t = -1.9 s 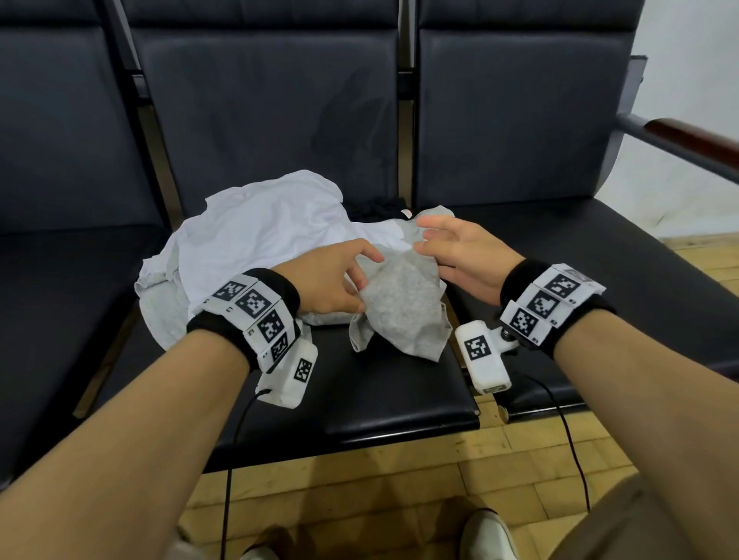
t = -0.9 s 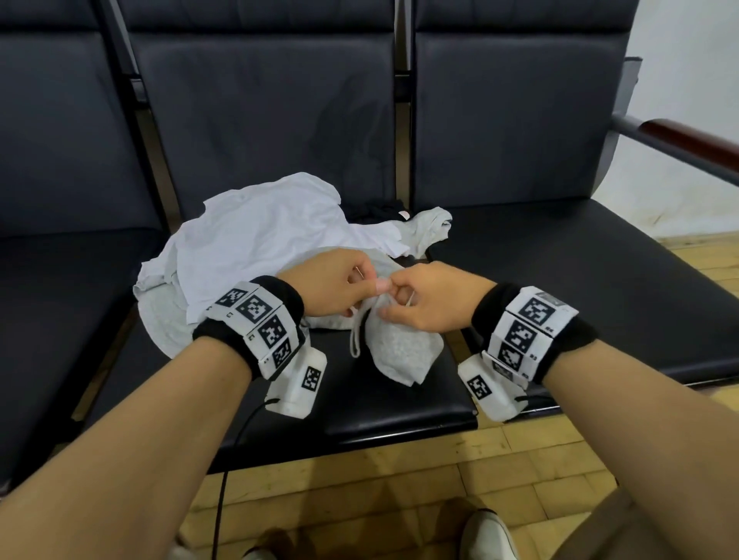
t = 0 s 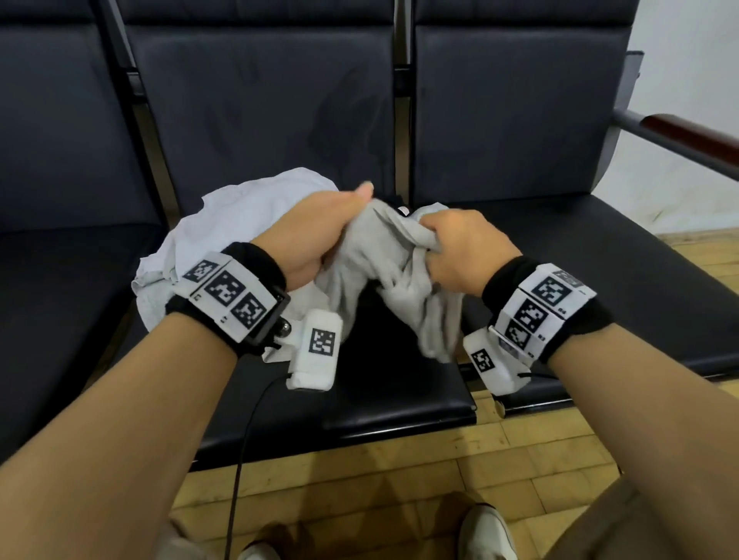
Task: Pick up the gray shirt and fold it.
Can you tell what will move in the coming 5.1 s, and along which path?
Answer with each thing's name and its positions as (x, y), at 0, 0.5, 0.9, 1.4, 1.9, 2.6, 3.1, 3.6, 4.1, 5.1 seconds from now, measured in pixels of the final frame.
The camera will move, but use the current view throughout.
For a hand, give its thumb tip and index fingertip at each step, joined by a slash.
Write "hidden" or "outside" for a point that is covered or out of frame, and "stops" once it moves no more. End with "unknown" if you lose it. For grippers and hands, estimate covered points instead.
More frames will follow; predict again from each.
gray sleeveless shirt: (387, 268) (373, 263) (365, 224) (389, 291) (365, 272) (362, 278) (375, 275) (387, 231) outside (444, 232)
left hand: (373, 187)/(371, 230) (371, 176)/(377, 192) (306, 118)/(334, 141) (402, 230)/(403, 225) (349, 161)/(369, 179) (298, 162)/(299, 214) (309, 171)/(314, 152) (255, 14)/(254, 15) unknown
right hand: (428, 253)/(424, 255) (419, 254)/(409, 241) (450, 216)/(440, 230) (415, 208)/(395, 208) (400, 307)/(400, 308) (463, 219)/(442, 224) (496, 180)/(484, 161) (546, 33)/(550, 11) unknown

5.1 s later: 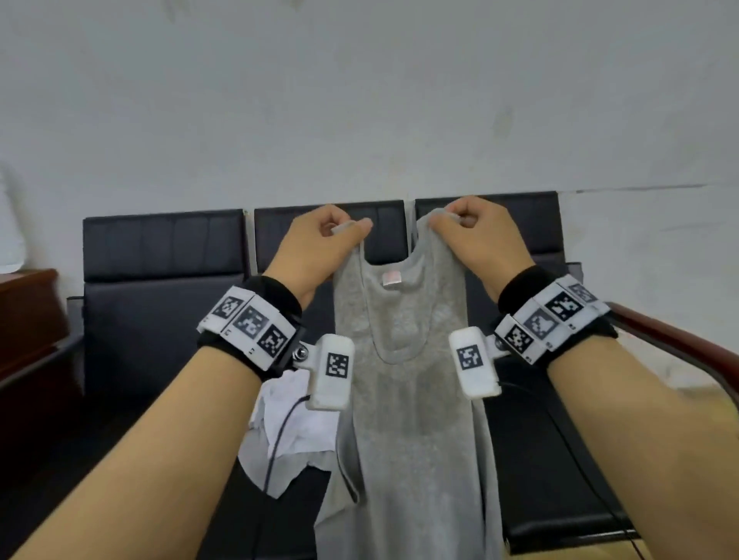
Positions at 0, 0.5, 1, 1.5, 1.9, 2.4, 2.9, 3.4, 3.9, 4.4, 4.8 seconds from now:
gray sleeveless shirt: (410, 404) (404, 481) (404, 481) (409, 484) (421, 460) (441, 457) (430, 482) (398, 455) (389, 467) (382, 468) (384, 471)
left hand: (371, 220)/(352, 236) (390, 362)/(383, 391) (374, 365)/(394, 376) (379, 367)/(399, 378) (415, 423)/(402, 421) (441, 473)/(446, 460) (426, 430)/(440, 420) (376, 385)/(392, 381) (363, 382)/(373, 379) (365, 387)/(378, 389) (367, 382)/(382, 388)
right hand: (429, 214)/(436, 222) (387, 366)/(397, 372) (393, 374)/(396, 376) (408, 377)/(406, 374) (432, 356)/(423, 355) (462, 350)/(449, 344) (436, 386)/(440, 376) (412, 438)/(414, 432) (422, 448)/(414, 429) (402, 471)/(401, 453) (415, 473)/(412, 459)

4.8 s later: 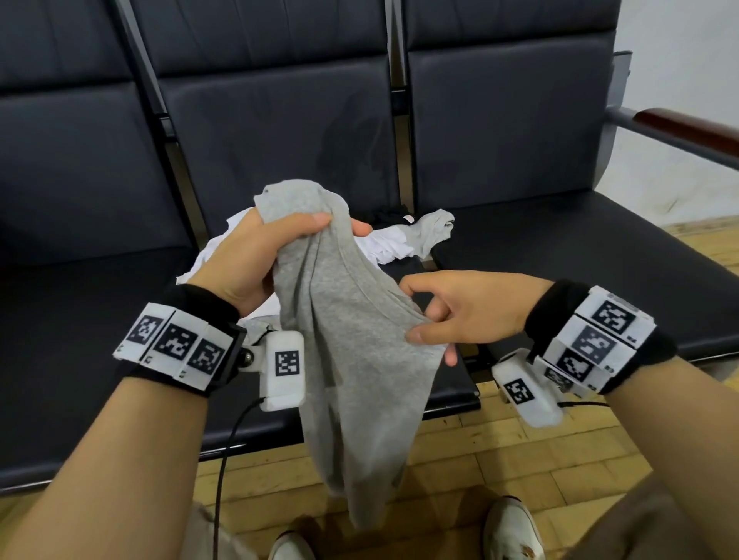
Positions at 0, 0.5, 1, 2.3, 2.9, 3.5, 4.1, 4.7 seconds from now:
gray sleeveless shirt: (358, 341) (356, 350) (378, 328) (422, 314) (407, 331) (376, 279) (367, 197) (379, 383)
left hand: (323, 217)/(349, 226) (315, 224)/(336, 229) (284, 198)/(308, 217) (348, 210)/(360, 193) (321, 244)/(316, 256) (245, 109)/(266, 117) (267, 121)/(268, 142) (324, 356)/(321, 363)
right hand: (403, 339)/(397, 321) (406, 332)/(401, 313) (411, 268)/(387, 279) (487, 169)/(488, 153) (446, 237)/(445, 223) (439, 96)/(432, 121) (441, 59)/(436, 91) (420, 342)/(431, 357)

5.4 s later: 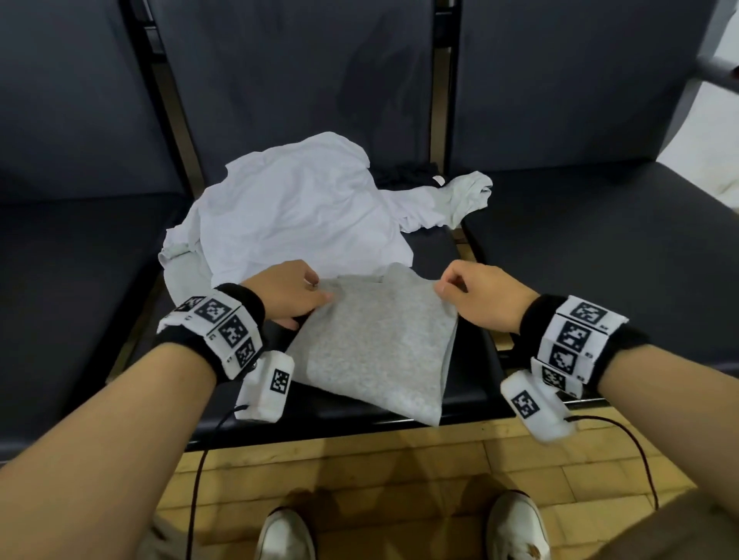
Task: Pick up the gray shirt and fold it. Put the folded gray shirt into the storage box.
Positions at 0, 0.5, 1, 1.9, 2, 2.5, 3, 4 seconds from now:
gray sleeveless shirt: (381, 341) (378, 327) (384, 336) (336, 266) (287, 269) outside outside outside
left hand: (335, 293)/(319, 288) (337, 257)/(329, 264) (379, 301)/(361, 304) (292, 232)/(292, 213) (233, 251)/(234, 220) outside outside outside
right hand: (435, 282)/(442, 292) (450, 271)/(459, 287) (408, 305)/(418, 312) (377, 233)/(366, 225) (345, 237)/(338, 217) (45, 313)/(34, 278) outside outside

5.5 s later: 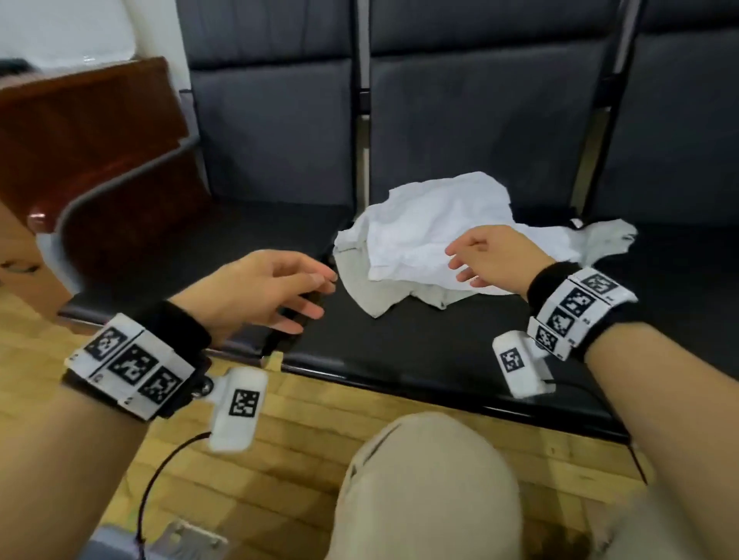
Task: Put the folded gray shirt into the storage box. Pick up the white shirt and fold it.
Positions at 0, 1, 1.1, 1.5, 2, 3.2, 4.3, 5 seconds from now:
white sleeveless shirt: (436, 229) (436, 229) (446, 236) (449, 224) (463, 221) (521, 211) (553, 290) (511, 241)
left hand: (319, 275)/(335, 279) (460, 289)/(451, 260) (456, 283)/(451, 273) (470, 245)/(469, 245) (541, 229)/(530, 239) (475, 172)/(491, 182) (570, 250)/(559, 245) (449, 180)/(462, 178)
right hand: (460, 249)/(447, 258) (560, 264)/(550, 266) (556, 265)/(547, 266) (540, 279)/(543, 264) (544, 255)/(537, 263) (647, 167)/(654, 167) (558, 229)/(558, 223) (603, 229)/(611, 236)

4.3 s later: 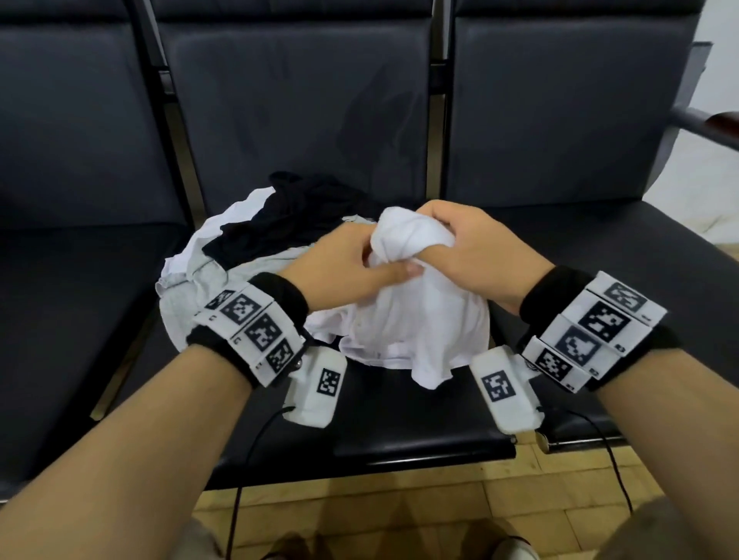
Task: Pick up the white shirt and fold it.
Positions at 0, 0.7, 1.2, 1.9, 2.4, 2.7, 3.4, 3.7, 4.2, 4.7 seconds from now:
white sleeveless shirt: (418, 300) (369, 250) (418, 280) (389, 284) (397, 283) (374, 270) (366, 275) (391, 249) (410, 177) (425, 13)
left hand: (421, 267)/(410, 259) (269, 189)/(286, 186) (302, 216)/(301, 199) (370, 215)/(370, 227) (355, 206)/(364, 227) (347, 204)/(355, 211) (315, 199)/(315, 199) (323, 194)/(331, 190) (300, 12)/(340, 33) unknown
right hand: (405, 242)/(405, 234) (450, 237)/(459, 241) (465, 215)/(456, 205) (433, 272)/(426, 250) (457, 256)/(436, 230) (473, 308)/(439, 229) (472, 233)/(462, 235) (523, 196)/(495, 222) (641, 52)/(584, 80) unknown

